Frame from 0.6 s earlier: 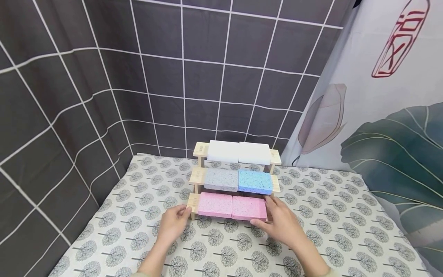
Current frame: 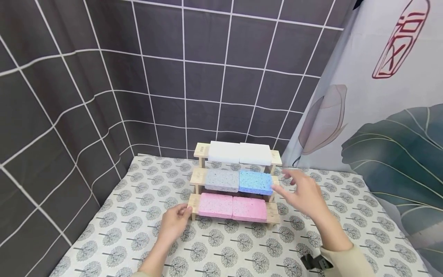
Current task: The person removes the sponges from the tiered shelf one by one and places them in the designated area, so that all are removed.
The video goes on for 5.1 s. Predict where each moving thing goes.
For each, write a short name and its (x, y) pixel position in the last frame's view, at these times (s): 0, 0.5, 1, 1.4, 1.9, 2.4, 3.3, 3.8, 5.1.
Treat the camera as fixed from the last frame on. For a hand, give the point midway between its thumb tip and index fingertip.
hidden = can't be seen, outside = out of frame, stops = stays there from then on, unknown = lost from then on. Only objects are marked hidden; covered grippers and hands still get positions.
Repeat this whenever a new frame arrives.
white sponge: (255, 154) (255, 154) (255, 154) (256, 153) (256, 153) (261, 151) (278, 156) (288, 158) (310, 172)
right hand: (280, 179) (278, 165) (272, 156) (268, 153) (265, 151) (271, 150) (287, 156) (299, 158) (319, 174)

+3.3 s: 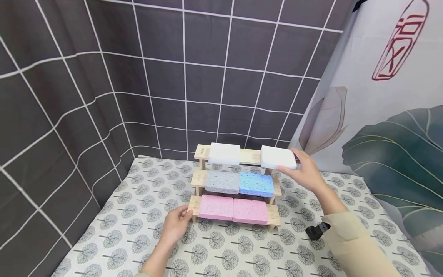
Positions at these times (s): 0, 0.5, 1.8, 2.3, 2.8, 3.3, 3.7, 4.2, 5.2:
white sponge: (278, 157) (288, 159) (311, 173) (306, 183) (299, 190) (296, 193) (290, 191) stops
right hand: (288, 157) (300, 160) (319, 176) (312, 184) (305, 193) (305, 197) (307, 187) (304, 166) (273, 151)

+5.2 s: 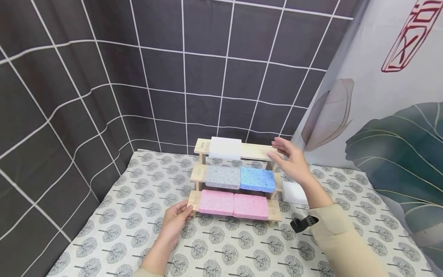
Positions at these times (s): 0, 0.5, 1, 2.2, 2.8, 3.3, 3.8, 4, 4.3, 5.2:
white sponge: (225, 148) (225, 148) (225, 148) (235, 145) (247, 147) (258, 149) (271, 151) (276, 151) (282, 153) (299, 156)
right hand: (275, 147) (256, 144) (245, 145) (245, 145) (257, 147) (267, 149) (282, 152) (287, 153) (293, 153) (311, 157)

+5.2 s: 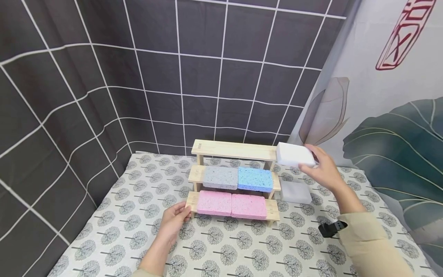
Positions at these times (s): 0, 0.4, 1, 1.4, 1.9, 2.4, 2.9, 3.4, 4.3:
white sponge: (296, 155) (303, 159) (309, 173) (317, 183) (332, 187) (329, 194) stops
right hand: (308, 156) (314, 160) (319, 174) (325, 183) (340, 189) (340, 195) (344, 189) (332, 181) (313, 176)

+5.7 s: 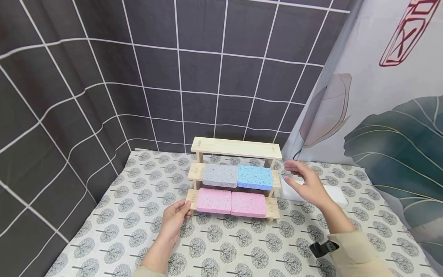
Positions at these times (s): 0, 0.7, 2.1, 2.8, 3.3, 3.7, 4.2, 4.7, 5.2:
blue sponge: (255, 177) (255, 177) (257, 177) (267, 179) (279, 181) (289, 185) (303, 186) (306, 193) (302, 202)
right hand: (289, 171) (279, 171) (265, 178) (276, 179) (288, 182) (298, 187) (313, 190) (317, 197) (313, 206)

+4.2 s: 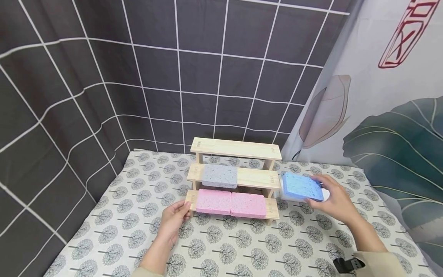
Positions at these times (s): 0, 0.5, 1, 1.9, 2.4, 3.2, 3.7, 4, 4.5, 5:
blue sponge: (302, 187) (306, 193) (302, 203) (301, 212) stops
right hand: (313, 191) (316, 198) (312, 206) (309, 215) (311, 203) (300, 181) (283, 177) (274, 176) (263, 176) (253, 177)

